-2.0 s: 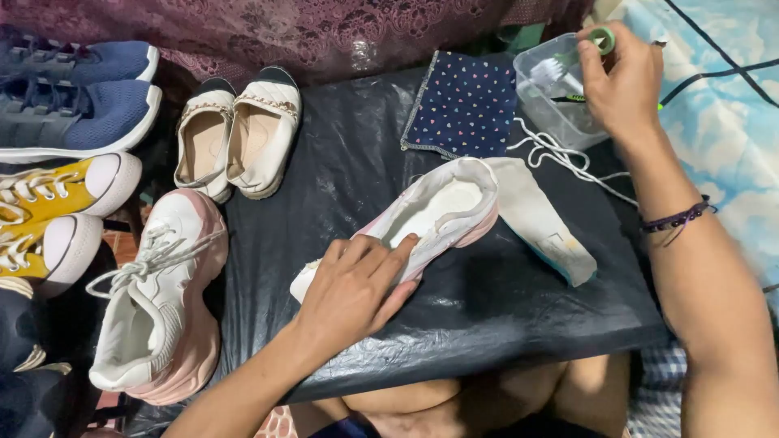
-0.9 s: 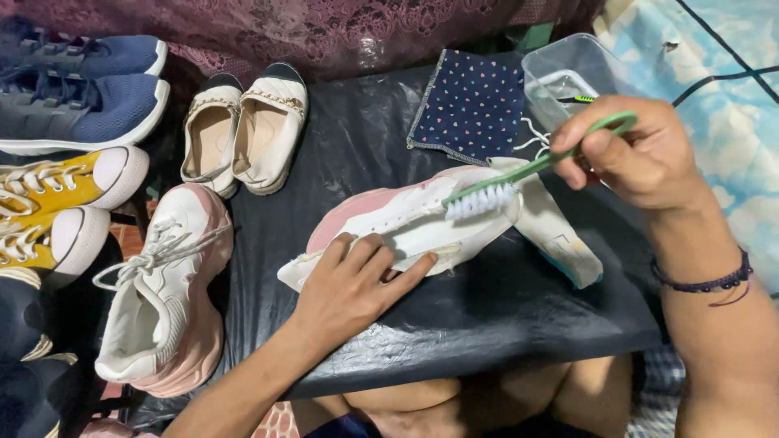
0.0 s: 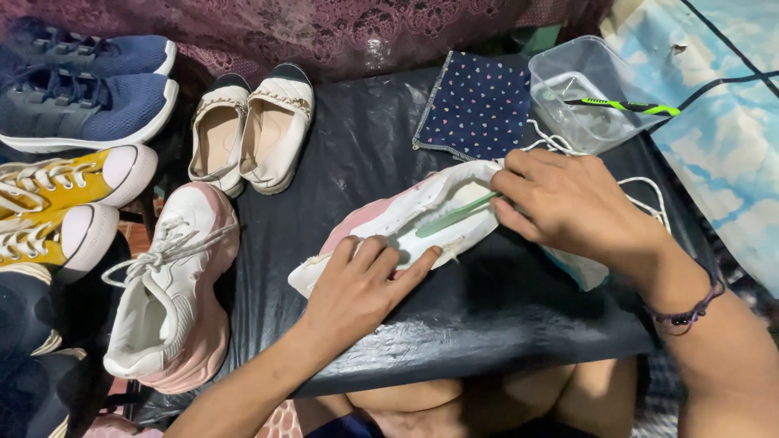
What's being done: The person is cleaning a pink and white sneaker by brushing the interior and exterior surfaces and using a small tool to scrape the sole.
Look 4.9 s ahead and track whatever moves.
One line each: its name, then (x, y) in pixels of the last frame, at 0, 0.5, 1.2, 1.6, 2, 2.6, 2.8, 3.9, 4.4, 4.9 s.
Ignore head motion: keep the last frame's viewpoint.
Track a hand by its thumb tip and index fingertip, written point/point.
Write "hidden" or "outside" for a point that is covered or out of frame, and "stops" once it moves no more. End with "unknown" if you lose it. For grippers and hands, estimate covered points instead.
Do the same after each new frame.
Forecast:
unlaced pink and white sneaker: (407, 223) (406, 224) (402, 225) (413, 227) (400, 223) (366, 182) (361, 173) (355, 183) (345, 182) (351, 187)
green scrub brush with white bristles: (481, 203) (506, 197) (487, 164) (506, 126) (514, 140) (452, 220) (446, 222) (432, 226) (438, 231) (444, 236)
left hand: (394, 259)/(436, 247) (394, 262)/(433, 252) (412, 256)/(390, 250) (415, 267)/(419, 272) (406, 260)/(429, 257) (383, 238)/(379, 244) (371, 233)/(377, 233) (365, 211)/(329, 195) (354, 207)/(305, 185) (337, 263)/(284, 243)
right hand: (495, 200)/(508, 192) (497, 205)/(564, 184) (489, 166)/(530, 180) (505, 136)/(535, 153) (525, 143)/(500, 121) (463, 226)/(455, 225) (463, 230)/(444, 220) (452, 225)/(447, 225) (436, 240)/(430, 233) (463, 256)/(443, 241)

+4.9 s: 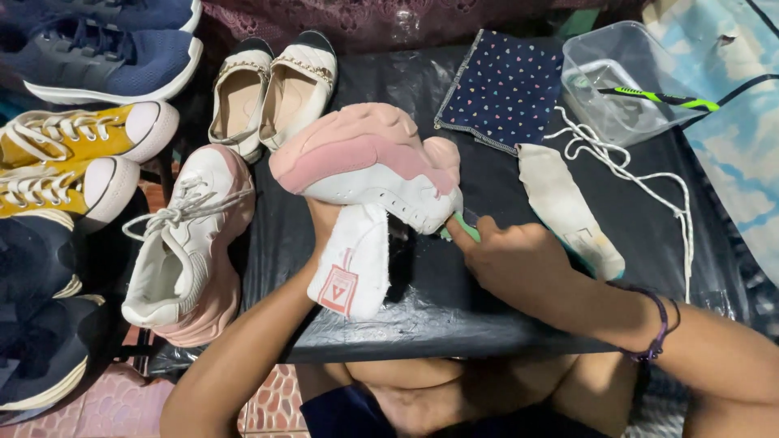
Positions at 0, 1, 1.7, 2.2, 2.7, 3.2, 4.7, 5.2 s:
unlaced pink and white sneaker: (368, 167) (389, 159) (398, 168) (405, 162) (367, 197) (396, 211) (441, 206) (443, 212)
green scrub brush with white bristles: (460, 223) (477, 198) (486, 192) (490, 184) (487, 211) (498, 201) (481, 208) (499, 196)
left hand: (349, 241)/(298, 217) (389, 197)/(280, 156) (385, 225)/(354, 165) (383, 206)/(361, 171) (310, 161)/(282, 130) (353, 158)/(300, 121) (412, 217)/(426, 219) (408, 222)/(423, 224)
right hand: (478, 244)/(458, 228) (482, 219)/(486, 217) (489, 213)/(493, 209) (500, 211)/(488, 186) (527, 215)/(479, 206) (506, 196)/(494, 194) (466, 209)/(467, 205) (501, 184)/(489, 193)

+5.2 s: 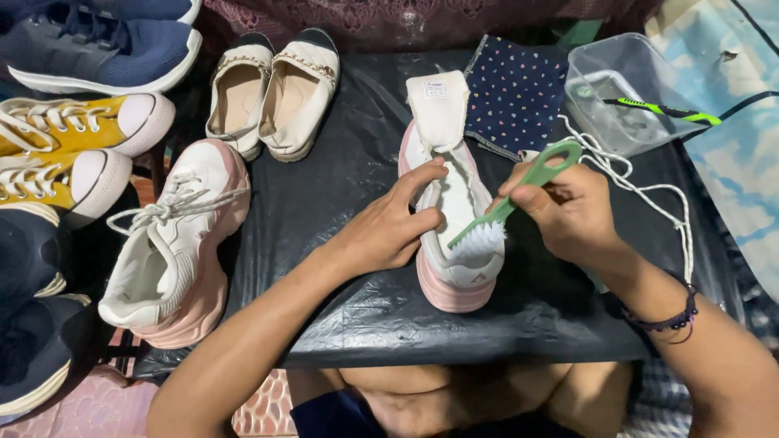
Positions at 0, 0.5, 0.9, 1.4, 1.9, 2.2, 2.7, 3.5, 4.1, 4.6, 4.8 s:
green scrub brush with white bristles: (511, 198) (482, 219) (486, 221) (473, 226) (498, 213) (484, 222) (493, 217) (494, 216) (493, 210) (484, 226) (478, 224)
left hand: (414, 222)/(430, 225) (412, 223)/(430, 225) (407, 224)/(428, 229) (405, 226)/(429, 232) (405, 225)/(438, 225) (412, 223)/(450, 209) (417, 220)/(446, 186) (439, 231)/(452, 174) (436, 231)/(450, 180) (436, 231)/(446, 185) (431, 228)/(442, 184)
right hand: (515, 186)/(501, 195) (466, 217)/(474, 220) (471, 220)/(472, 224) (467, 227)/(468, 230) (497, 210)/(492, 213) (475, 218)/(475, 222) (477, 216)/(485, 215) (477, 223)/(483, 218) (501, 200)/(498, 200) (470, 233)/(515, 219) (468, 233)/(488, 214)

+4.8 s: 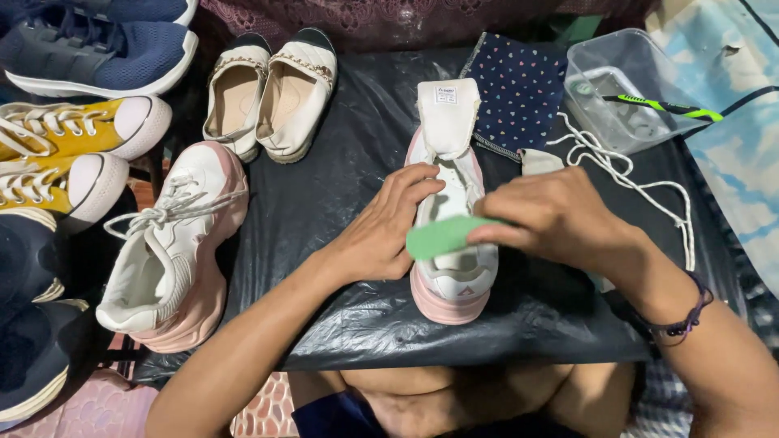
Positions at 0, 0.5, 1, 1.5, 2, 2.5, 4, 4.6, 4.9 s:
green scrub brush with white bristles: (477, 227) (478, 230) (477, 215) (471, 211) (467, 211) (464, 198) (481, 204) (477, 215) (479, 204)
left hand: (430, 232)/(441, 187) (412, 232)/(435, 183) (414, 229)/(422, 188) (418, 221)/(434, 195) (419, 217)/(414, 202) (416, 215)/(409, 200) (418, 218)/(428, 169) (419, 222)/(415, 157) (418, 219)/(415, 158)
right hand: (468, 236)/(487, 217) (467, 243)/(470, 227) (469, 223)/(469, 213) (472, 212)/(463, 204) (465, 215)/(459, 206) (462, 202)/(454, 195) (480, 214)/(488, 205) (475, 228)/(484, 219) (476, 212)/(480, 202)

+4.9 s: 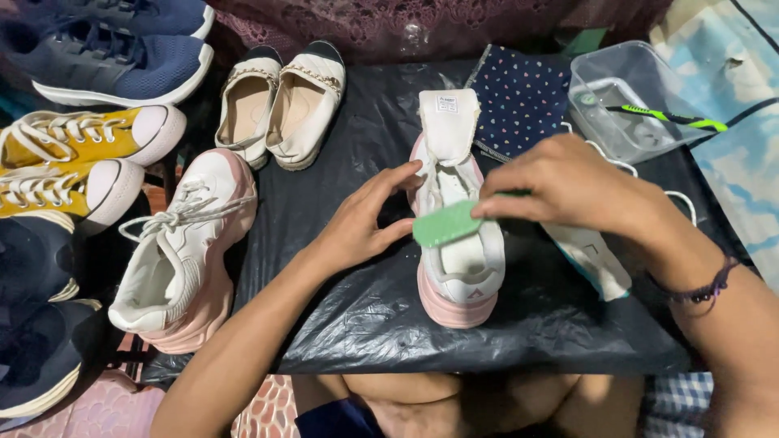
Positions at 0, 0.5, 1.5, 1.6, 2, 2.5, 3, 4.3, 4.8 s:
unlaced pink and white sneaker: (456, 224) (454, 224) (455, 223) (453, 221) (454, 223) (455, 224) (454, 224) (439, 224) (439, 221)
green scrub brush with white bristles: (481, 211) (480, 203) (477, 218) (481, 188) (485, 191) (483, 172) (487, 175) (495, 142) (669, 85)
left hand: (420, 225)/(418, 165) (416, 224)/(422, 168) (418, 225)/(423, 176) (417, 225)/(421, 175) (417, 229)/(431, 175) (433, 255)/(423, 174) (432, 244)/(417, 170) (416, 216)/(403, 209) (415, 218)/(398, 215)
right hand: (478, 218)/(482, 209) (479, 205)/(487, 203) (470, 224)/(479, 222) (479, 184)/(492, 187) (479, 190)/(481, 195) (474, 166)/(513, 189) (473, 176)/(495, 200) (485, 151)/(509, 151) (672, 104)/(685, 78)

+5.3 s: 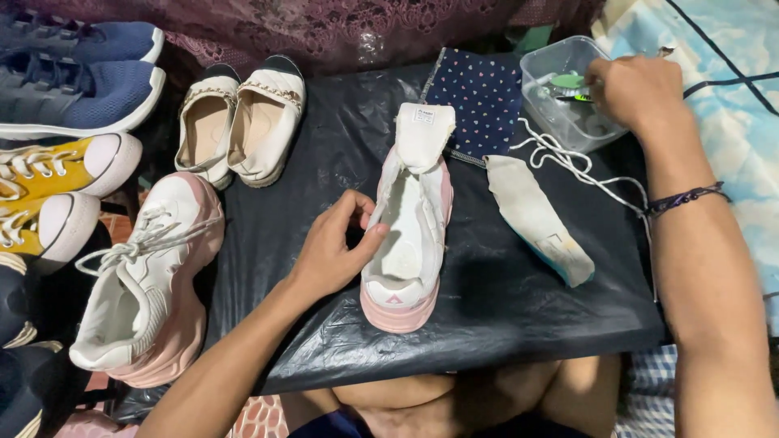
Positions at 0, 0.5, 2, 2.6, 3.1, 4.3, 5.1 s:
green scrub brush with white bristles: (584, 83) (583, 90) (578, 71) (581, 58) (577, 59) (565, 65) (563, 68)
right hand: (598, 86)/(592, 82) (605, 100)/(589, 96) (570, 74)/(564, 59) (570, 52)/(563, 53) (565, 55)/(559, 53) (554, 64)/(548, 58) (555, 66)/(545, 55)

